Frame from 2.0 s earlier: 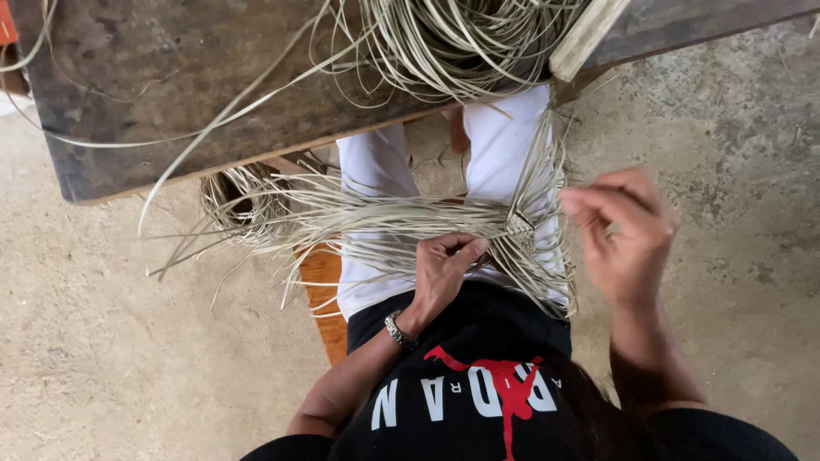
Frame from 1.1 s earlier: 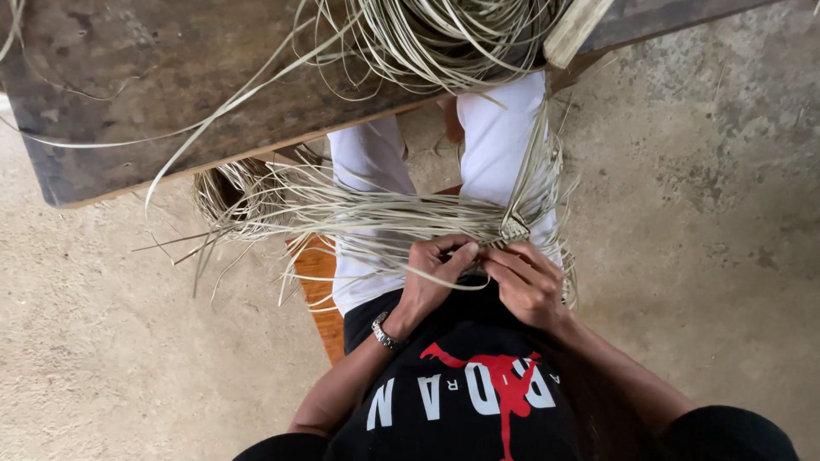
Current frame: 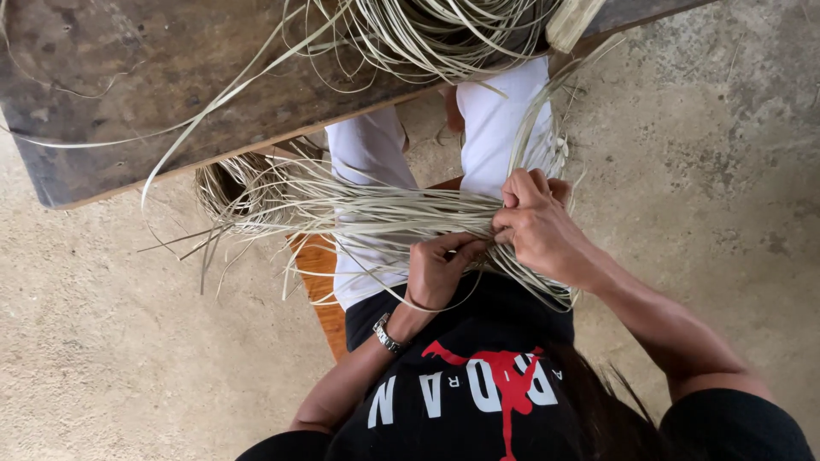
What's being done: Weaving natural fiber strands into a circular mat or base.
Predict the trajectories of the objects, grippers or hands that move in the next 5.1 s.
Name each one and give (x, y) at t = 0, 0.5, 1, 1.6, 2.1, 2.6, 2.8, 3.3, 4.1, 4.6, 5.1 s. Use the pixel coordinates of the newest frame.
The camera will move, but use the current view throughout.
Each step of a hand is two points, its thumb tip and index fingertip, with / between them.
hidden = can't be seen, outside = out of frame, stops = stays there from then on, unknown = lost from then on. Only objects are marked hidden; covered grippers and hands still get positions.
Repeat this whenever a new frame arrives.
partly woven fiber mat with loose strands: (492, 225) (504, 229) (504, 226) (495, 218) (483, 219) (486, 222) (483, 221) (485, 221) (498, 219) (510, 230) (509, 215)
left hand: (483, 242)/(483, 240) (483, 241)/(480, 240) (484, 241)/(485, 244) (483, 240)/(479, 236) (479, 242)/(477, 240) (477, 245)/(477, 247) (472, 244)/(468, 248) (476, 245)/(478, 249) (479, 243)/(477, 238) (487, 242)/(485, 247) (475, 215)/(473, 213)
right hand: (492, 238)/(504, 233) (496, 256)/(498, 254) (493, 259)/(493, 252) (478, 258)/(471, 257) (483, 238)/(478, 230) (474, 238)/(468, 235) (455, 248)/(457, 241) (465, 243)/(474, 239) (493, 252)/(493, 243) (498, 257)/(490, 264) (543, 298)/(550, 294)

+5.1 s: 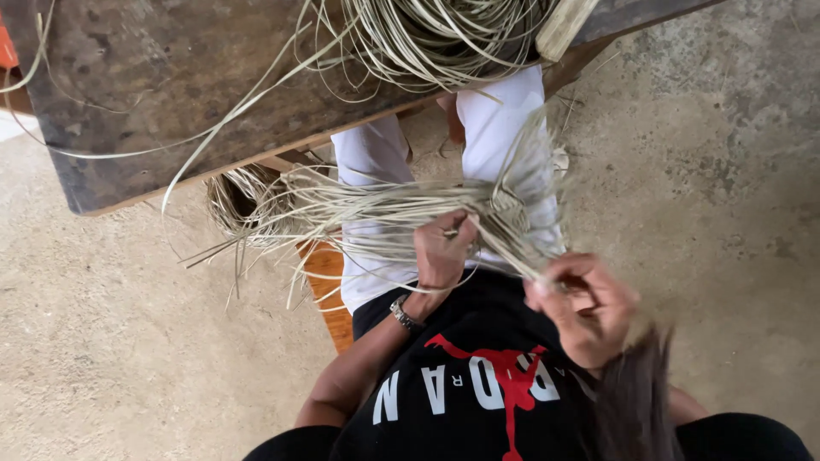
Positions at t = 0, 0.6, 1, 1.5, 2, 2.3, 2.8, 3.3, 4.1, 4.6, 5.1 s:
partly woven fiber mat with loose strands: (502, 214) (506, 214) (503, 214) (489, 217) (489, 214) (482, 216) (482, 214) (482, 212) (495, 212) (500, 216) (502, 204)
left hand: (472, 217)/(470, 216) (480, 227)/(479, 231) (478, 229)/(477, 233) (478, 231)/(479, 237) (470, 224)/(470, 238) (470, 232)/(472, 242) (474, 230)/(472, 238) (469, 234)/(468, 245) (470, 226)/(476, 229) (480, 232)/(480, 242) (476, 219)/(479, 231)
right hand: (533, 285)/(541, 281) (507, 246)/(513, 241) (496, 254)/(497, 245) (478, 211)/(487, 225) (511, 214)/(502, 175) (476, 220)/(475, 227) (468, 233)/(468, 212) (465, 238)/(467, 237) (492, 239)/(492, 231) (496, 249)/(492, 256) (495, 243)/(495, 245)

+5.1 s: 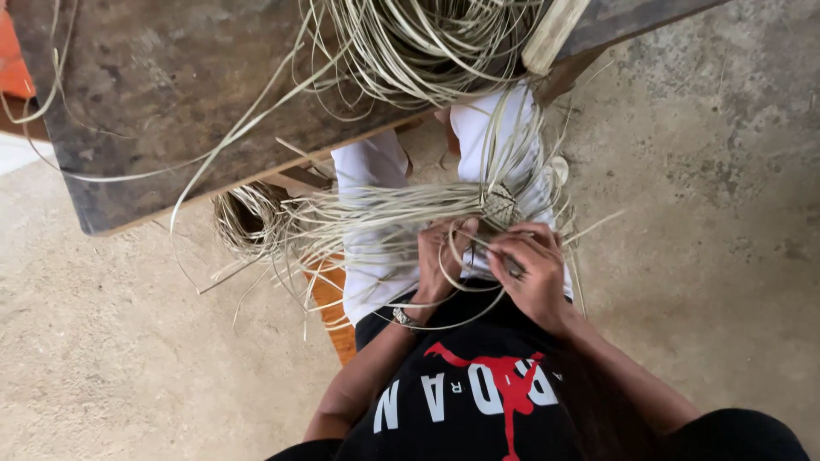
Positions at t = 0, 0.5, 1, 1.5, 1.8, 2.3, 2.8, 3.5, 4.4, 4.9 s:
partly woven fiber mat with loose strands: (496, 207) (491, 207) (496, 210) (497, 211) (481, 214) (478, 218) (476, 215) (495, 216) (484, 215) (478, 215)
left hand: (472, 223)/(475, 234) (474, 225)/(476, 231) (473, 223)/(473, 236) (471, 224)/(471, 231) (474, 222)/(479, 238) (464, 230)/(458, 252) (471, 229)/(469, 226) (468, 221)/(471, 239) (475, 229)/(476, 243) (475, 230)/(475, 236)
right hand: (490, 246)/(490, 247) (493, 231)/(504, 229) (497, 241)/(497, 237) (494, 243)/(495, 237) (474, 223)/(475, 224) (474, 231)/(473, 226) (462, 230)/(478, 225) (506, 249)/(509, 237) (470, 235)/(485, 239) (457, 235)/(479, 222)

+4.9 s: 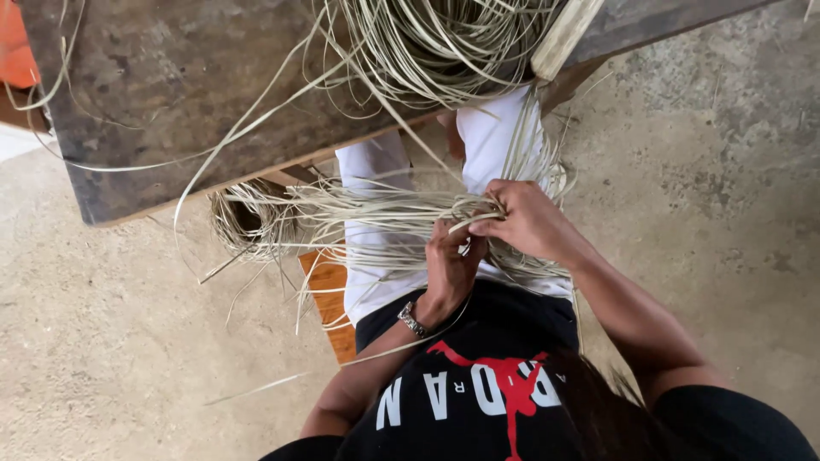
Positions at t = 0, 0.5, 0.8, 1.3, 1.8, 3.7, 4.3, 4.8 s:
partly woven fiber mat with loose strands: (487, 213) (501, 215) (506, 220) (507, 215) (487, 217) (512, 226) stops
left hand: (484, 227)/(483, 234) (482, 220)/(485, 236) (499, 226)/(492, 251) (492, 222)/(493, 229) (484, 219)/(487, 244) (499, 231)/(477, 247) (491, 239)/(485, 233) (419, 139)/(423, 141)
right hand: (466, 233)/(488, 220) (504, 262)/(517, 264) (502, 269)/(514, 263) (513, 244)/(512, 242) (484, 238)/(494, 244) (621, 332)/(619, 338) (481, 269)/(509, 265) (510, 273)/(518, 279)

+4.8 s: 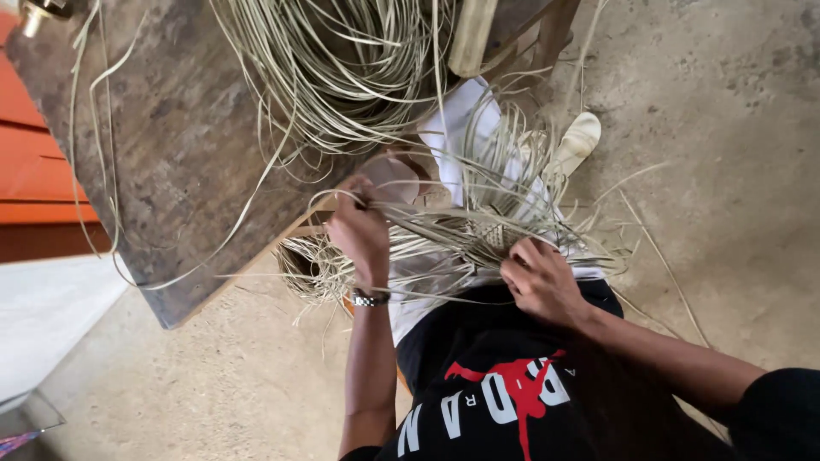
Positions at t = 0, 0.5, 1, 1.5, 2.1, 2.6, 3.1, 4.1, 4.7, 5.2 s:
partly woven fiber mat with loose strands: (487, 233) (473, 228) (478, 228) (480, 228) (473, 227) (461, 229) (458, 226) (463, 218) (472, 224) (472, 223)
left hand: (366, 185)/(370, 184) (247, 197)/(252, 202) (323, 239)/(331, 250) (467, 232)/(471, 252) (472, 240)/(471, 260) (470, 239)/(462, 236) (466, 238)/(462, 237) (452, 234)/(439, 234) (284, 155)/(296, 156) (416, 216)/(408, 217)
right hand: (507, 275)/(515, 279) (614, 289)/(614, 287) (597, 242)/(600, 232) (487, 264)/(500, 267) (478, 246)/(483, 244) (462, 234)/(473, 237) (462, 261)/(477, 251) (451, 276)/(463, 262) (489, 256)/(496, 266) (488, 261)/(491, 259)

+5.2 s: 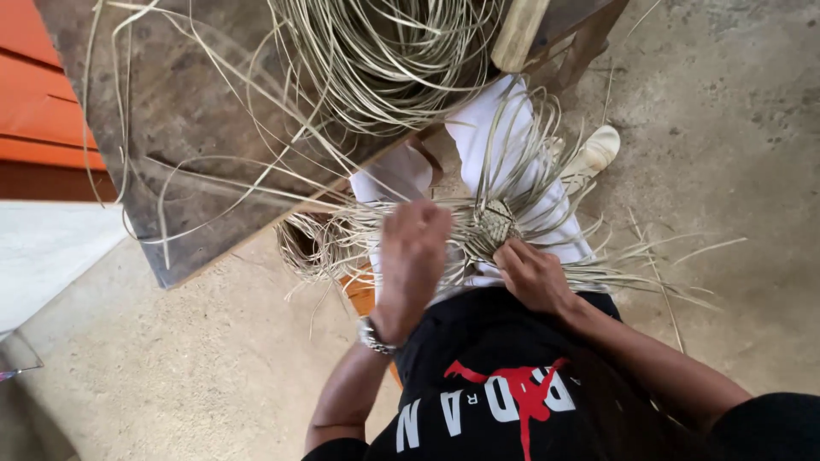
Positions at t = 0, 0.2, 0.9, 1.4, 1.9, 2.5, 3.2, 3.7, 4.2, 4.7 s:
partly woven fiber mat with loose strands: (489, 224) (490, 227) (488, 222) (480, 227) (464, 234) (466, 234) (467, 229) (463, 235) (489, 230) (468, 232)
left hand: (443, 211)/(434, 211) (464, 232)/(464, 231) (459, 242)/(454, 244) (460, 243)/(461, 244) (455, 251)/(454, 249) (455, 246)/(458, 247) (459, 236)/(460, 239) (461, 242)/(462, 242) (467, 248)/(469, 243) (464, 249)/(467, 244)
right hand: (502, 264)/(505, 263) (502, 266)/(505, 264) (500, 257)/(507, 263) (484, 271)/(493, 257) (469, 243)/(473, 237) (465, 237)/(477, 233) (453, 244)/(463, 227) (432, 254)/(444, 232) unknown

